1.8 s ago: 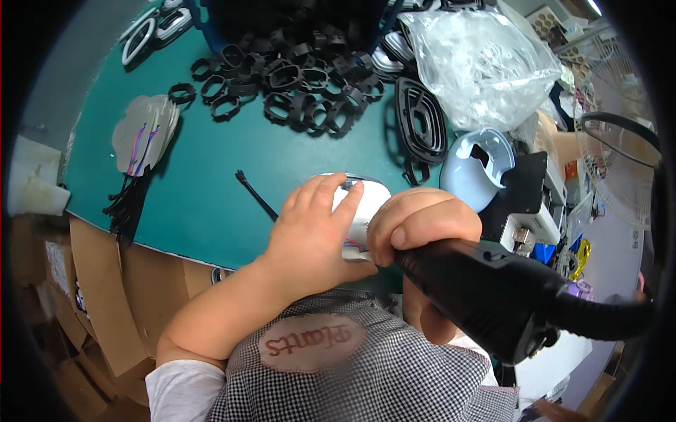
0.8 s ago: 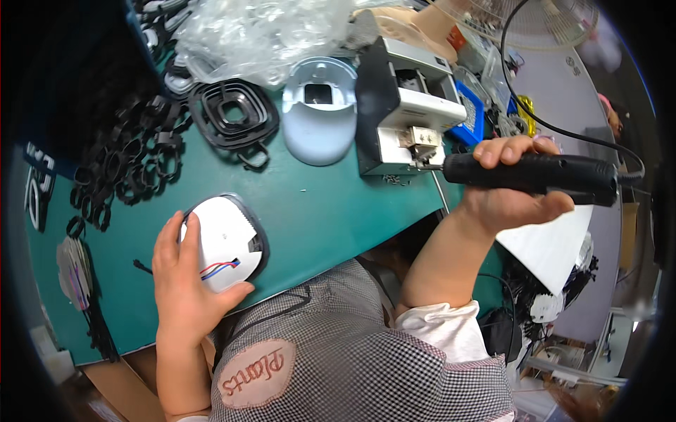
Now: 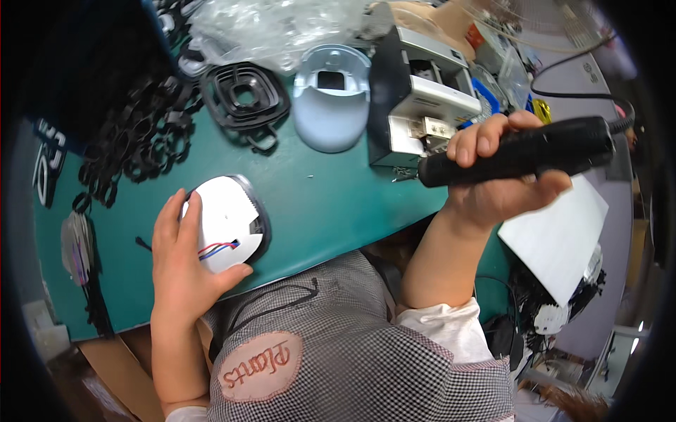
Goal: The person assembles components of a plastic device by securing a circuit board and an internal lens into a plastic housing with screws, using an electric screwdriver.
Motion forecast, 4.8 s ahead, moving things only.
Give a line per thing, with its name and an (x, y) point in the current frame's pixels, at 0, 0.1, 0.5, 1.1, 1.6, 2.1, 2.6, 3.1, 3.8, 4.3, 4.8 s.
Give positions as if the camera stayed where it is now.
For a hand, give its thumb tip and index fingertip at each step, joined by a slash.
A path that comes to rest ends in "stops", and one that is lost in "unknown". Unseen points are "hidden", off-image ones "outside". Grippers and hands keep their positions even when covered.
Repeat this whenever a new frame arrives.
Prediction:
black electric screwdriver: (518, 153) (494, 159) (268, 214) (186, 189) (195, 178) (187, 173) (147, 218) (162, 182) (311, 110) (325, 110) (310, 112)
plastic housing with wired circuit board fitted: (224, 224) (222, 223) (218, 228) (214, 228) (217, 226) (219, 225) (212, 229) (213, 230) (221, 224) (203, 223) (102, 268)
left hand: (233, 271)/(194, 196) (237, 272)/(188, 196) (227, 265)/(180, 202) (233, 277)/(183, 201) (230, 275)/(189, 195) (229, 279)/(190, 195) (230, 272)/(190, 196) (233, 271)/(188, 195) (240, 273)/(188, 195) (230, 276)/(163, 207) (152, 305)/(63, 271)
right hand: (570, 205)/(518, 113) (565, 219)/(501, 108) (420, 323)/(238, 146) (222, 267)/(167, 141) (232, 242)/(176, 129) (232, 242)/(170, 137) (181, 315)/(134, 213) (194, 245)/(157, 165) (395, 91)/(292, 79) (405, 87)/(305, 76) (371, 71)/(288, 77)

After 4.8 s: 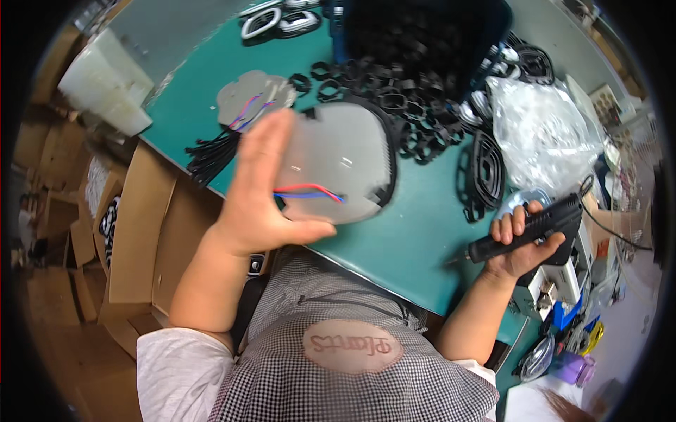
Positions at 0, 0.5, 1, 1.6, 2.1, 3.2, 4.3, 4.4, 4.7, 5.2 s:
black electric screwdriver: (525, 230) (524, 228) (521, 226) (488, 218) (471, 214) (468, 211) (470, 203) (470, 203) (470, 203) (488, 209)
plastic housing with wired circuit board fitted: (333, 161) (182, 229) (261, 258) hidden hidden hidden hidden hidden hidden hidden
black and white plastic housing: (261, 25) (261, 25) (261, 25) (261, 25) (261, 25) (296, 78) (390, 204) stops
left hand: (328, 228)/(290, 112) (157, 239)/(182, 219) (250, 248)/(264, 257) (170, 201)/(173, 196) (254, 52)/(249, 39) (250, 54)/(263, 63) (354, 195)/(375, 191) (357, 190)/(377, 188) (378, 197)/(380, 194) (349, 221)/(371, 202)
right hand: (564, 240)/(534, 203) (559, 232)/(532, 201) (558, 231)/(527, 198) (521, 223)/(492, 196) (471, 201)/(483, 193) (467, 197)/(478, 188) (468, 189)/(474, 182) unknown

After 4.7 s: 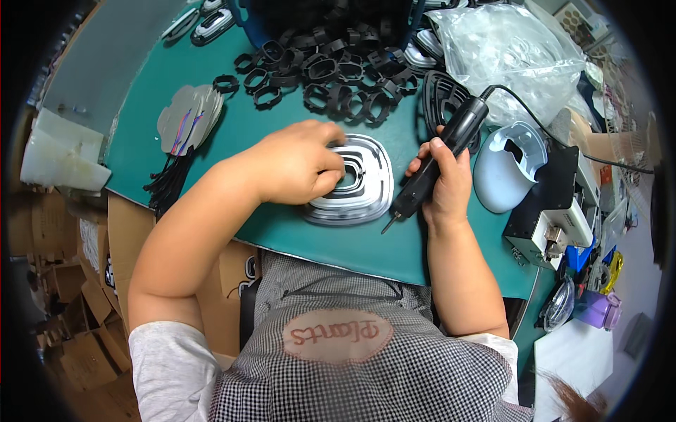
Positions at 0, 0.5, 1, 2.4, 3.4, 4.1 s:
black electric screwdriver: (440, 157) (463, 160) (492, 169) (531, 189) (504, 180) (456, 171)
black and white plastic housing: (346, 178) (340, 181) (364, 197) (374, 203) stops
clear plastic lens: hidden hidden hidden hidden (434, 112) (378, 203)
left hand: (331, 178)/(334, 173) (305, 212)/(322, 185) (354, 232)/(354, 207) (519, 63)/(520, 61) (429, 107)/(421, 97) (369, 193)/(365, 189)
right hand: (437, 140)/(441, 131) (467, 141)/(455, 128) (509, 157)/(493, 131) (536, 194)/(522, 157) (514, 179)/(494, 147) (460, 155)/(439, 139)

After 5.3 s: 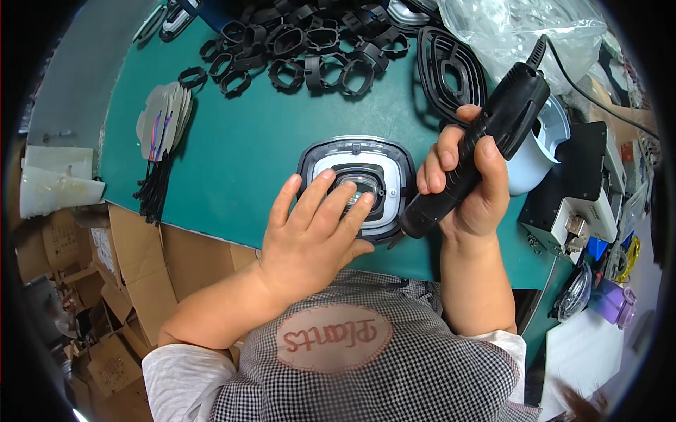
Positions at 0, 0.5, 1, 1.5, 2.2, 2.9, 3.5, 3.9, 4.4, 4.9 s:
black electric screwdriver: (476, 150) (479, 149) (485, 151) (490, 152) (494, 153) (489, 152) (498, 155) (498, 153) (462, 146) (448, 146)
black plastic retaining ring: (356, 78) (356, 78) (356, 78) (356, 78) (356, 78) (356, 78) (356, 78) (350, 92) (355, 194) (359, 194)
left hand: (362, 248)/(368, 202) (356, 252)/(366, 196) (357, 260)/(364, 202) (363, 253)/(365, 200) (355, 249)/(358, 201) (355, 249)/(367, 202) (326, 116)/(331, 85) (337, 112)/(331, 105) (333, 215)/(336, 206) (339, 221)/(341, 214)

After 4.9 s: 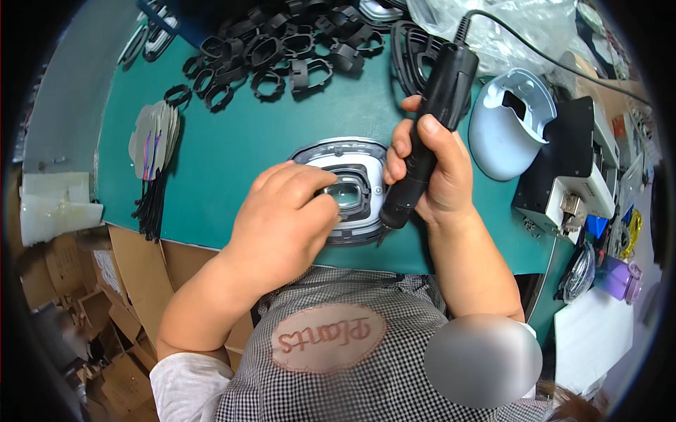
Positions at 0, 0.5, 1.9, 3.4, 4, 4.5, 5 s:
black electric screwdriver: (429, 137) (427, 135) (454, 141) (582, 302) (565, 253) (539, 291) (533, 276)
silver circuit board with wires: hidden hidden (126, 151) (231, 133) (245, 148) (235, 156) (235, 156)
left hand: (329, 223)/(329, 216) (316, 221)/(328, 207) (216, 172)/(206, 148) (255, 184)/(216, 108) (252, 170)/(218, 114) (371, 268)/(385, 237) (370, 265)/(377, 268)
right hand: (427, 115)/(408, 102) (424, 113)/(401, 100) (476, 123)/(446, 96) (581, 347)/(608, 283) (576, 322)/(602, 225) (579, 381)/(610, 260) (599, 356)/(611, 220)

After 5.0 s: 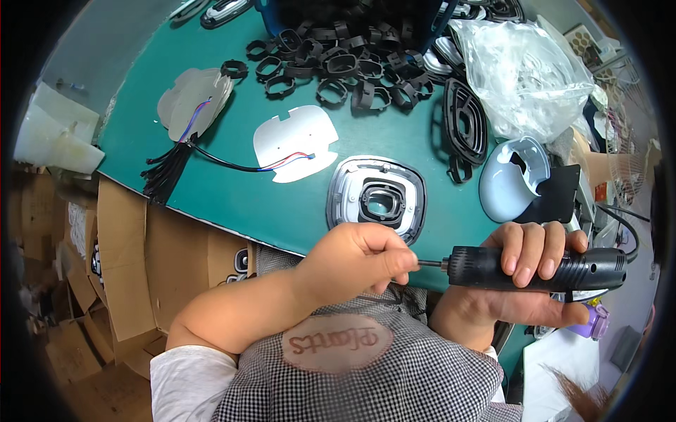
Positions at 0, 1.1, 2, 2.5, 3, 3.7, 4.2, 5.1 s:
black electric screwdriver: (536, 269) (547, 250) (541, 237) (536, 224) (539, 220) (531, 212) (522, 219) (567, 319)
silver circuit board with wires: (296, 143) (300, 149) (381, 205) (384, 208) (380, 207) (380, 208) (383, 208) (369, 201)
left hand: (410, 262)/(410, 268) (302, 193)/(286, 128) (355, 250)/(387, 199) (357, 256)/(392, 205) (354, 254)/(388, 202) (355, 255)/(387, 201) (362, 252)/(390, 202) (359, 249)/(372, 190)
right hand: (586, 320)/(585, 230) (590, 299)/(591, 212) (579, 303)/(581, 201) (556, 309)/(571, 190) (559, 303)/(572, 189) (541, 296)/(551, 177) (495, 298)/(504, 181) (568, 350)/(585, 303)

